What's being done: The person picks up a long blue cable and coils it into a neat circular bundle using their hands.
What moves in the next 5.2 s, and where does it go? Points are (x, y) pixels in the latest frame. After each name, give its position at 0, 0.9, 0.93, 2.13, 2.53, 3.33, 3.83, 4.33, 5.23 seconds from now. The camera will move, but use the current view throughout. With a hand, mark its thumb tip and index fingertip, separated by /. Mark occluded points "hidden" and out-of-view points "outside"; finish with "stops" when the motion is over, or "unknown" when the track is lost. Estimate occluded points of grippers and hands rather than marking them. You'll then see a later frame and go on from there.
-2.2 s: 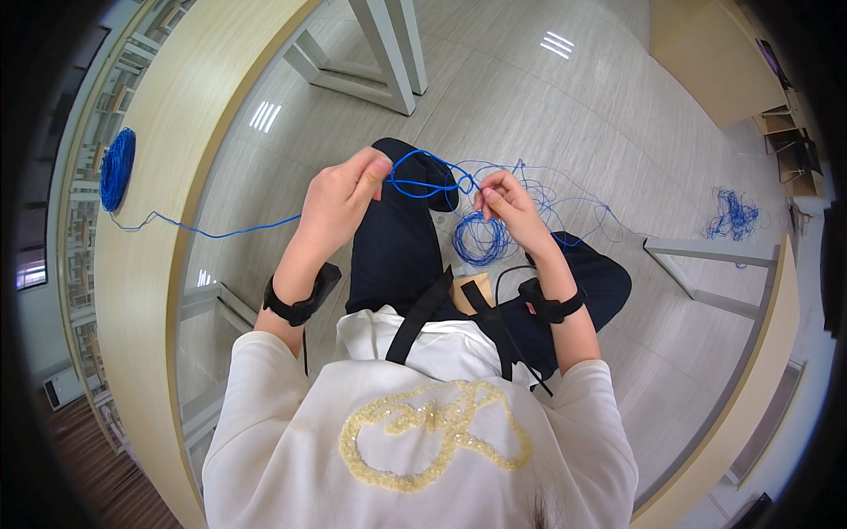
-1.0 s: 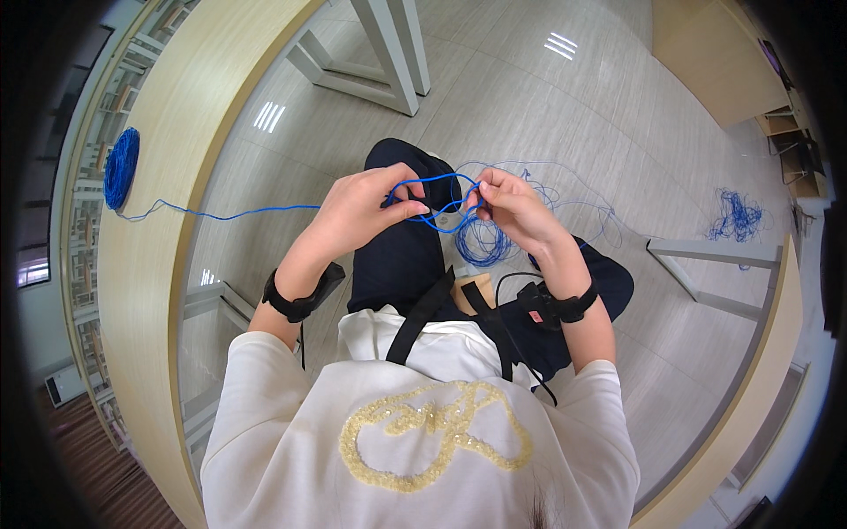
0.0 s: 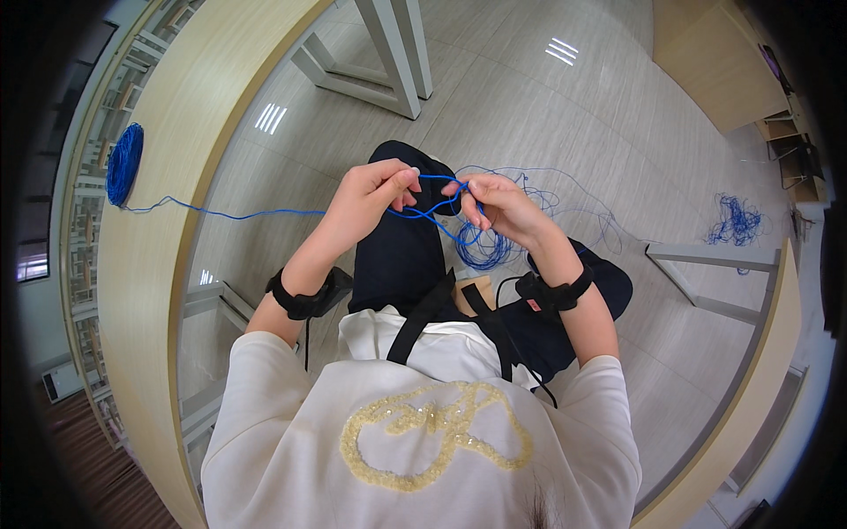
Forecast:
long blue cable: (437, 206) (440, 210) (441, 208) (421, 195) (421, 188) (430, 199) (441, 203) stops
left hand: (413, 173)/(413, 192) (423, 183)/(432, 216) (422, 183)/(429, 217) (389, 146)/(394, 169) (389, 144)/(389, 156) (420, 146)/(415, 174) (396, 125)/(404, 155) (422, 142)/(449, 165) (382, 140)/(410, 153)
right hand: (470, 178)/(452, 191) (472, 187)/(459, 184) (474, 185)/(461, 183) (486, 229)/(462, 186) (474, 238)/(456, 167) (459, 235)/(462, 186) (465, 225)/(478, 201) (465, 225)/(477, 206) (471, 223)/(479, 209)

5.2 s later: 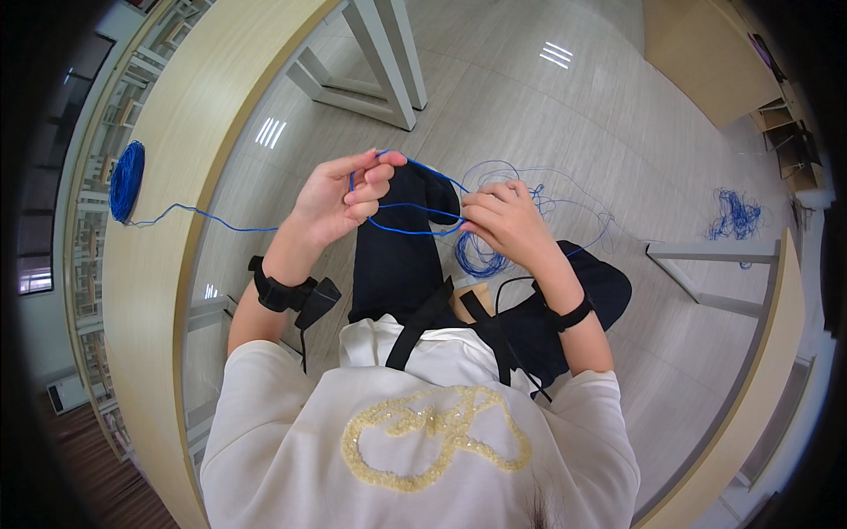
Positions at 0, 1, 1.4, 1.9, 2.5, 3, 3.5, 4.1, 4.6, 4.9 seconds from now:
long blue cable: (434, 210) (433, 208) (424, 146) (421, 173) (441, 180) (436, 165) (440, 156) (437, 154) (471, 188) (473, 187)
left hand: (372, 154)/(399, 166) (379, 145)/(416, 158) (379, 129)/(426, 136) (397, 150)/(438, 163) (357, 145)/(384, 145) (323, 157)/(357, 160) (333, 153)/(357, 164) (347, 144)/(366, 143) (453, 195)/(449, 187) (453, 180)/(453, 172)
right hand: (463, 231)/(471, 217) (460, 193)/(464, 167) (424, 207)/(422, 171) (429, 219)/(452, 139) (449, 182)/(444, 171) (472, 185)/(460, 187) (490, 168)/(477, 166) (488, 171)/(478, 179) (477, 182)/(472, 191) (487, 209)/(479, 215)

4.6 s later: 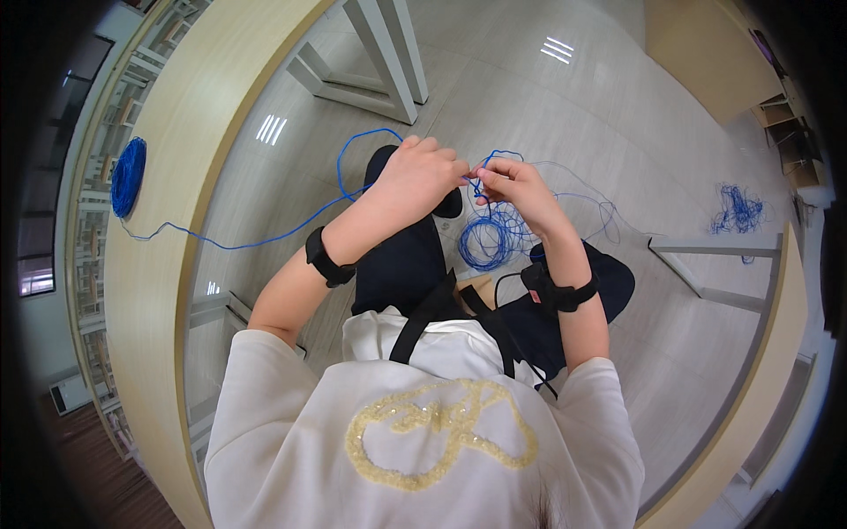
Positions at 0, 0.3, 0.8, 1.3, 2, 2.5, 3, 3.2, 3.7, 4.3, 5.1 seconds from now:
long blue cable: (474, 179) (476, 178) (477, 185) (480, 203) (496, 170) (496, 162) (488, 180) (480, 176) (483, 189) (481, 160) (447, 155)
left hand: (456, 185)/(452, 177) (456, 170)/(456, 162) (460, 178)/(458, 176) (468, 194)/(465, 193) (488, 165)/(483, 164) (479, 156)/(474, 156) (466, 174)/(463, 175) (451, 163)/(447, 162) (443, 183)/(436, 186) (430, 156)/(427, 156) (391, 140)/(391, 114)
right hand: (480, 172)/(475, 181) (490, 199)/(482, 205) (494, 200)/(491, 206) (503, 192)/(504, 193) (467, 207)/(470, 207) (473, 169)/(463, 175) (508, 195)/(506, 184) (504, 207)/(497, 211) (527, 203)/(523, 193) (542, 183)/(545, 175) (477, 176)/(470, 169)

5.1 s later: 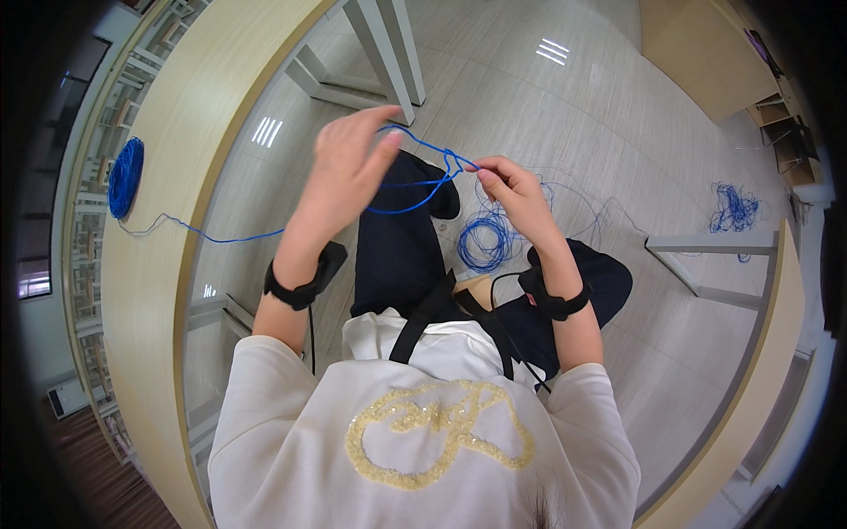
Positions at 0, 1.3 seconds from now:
long blue cable: (447, 155) (426, 168)
left hand: (391, 140)/(392, 114) (346, 148)/(351, 175)
right hand: (477, 176)/(470, 169) (470, 197)/(475, 202)

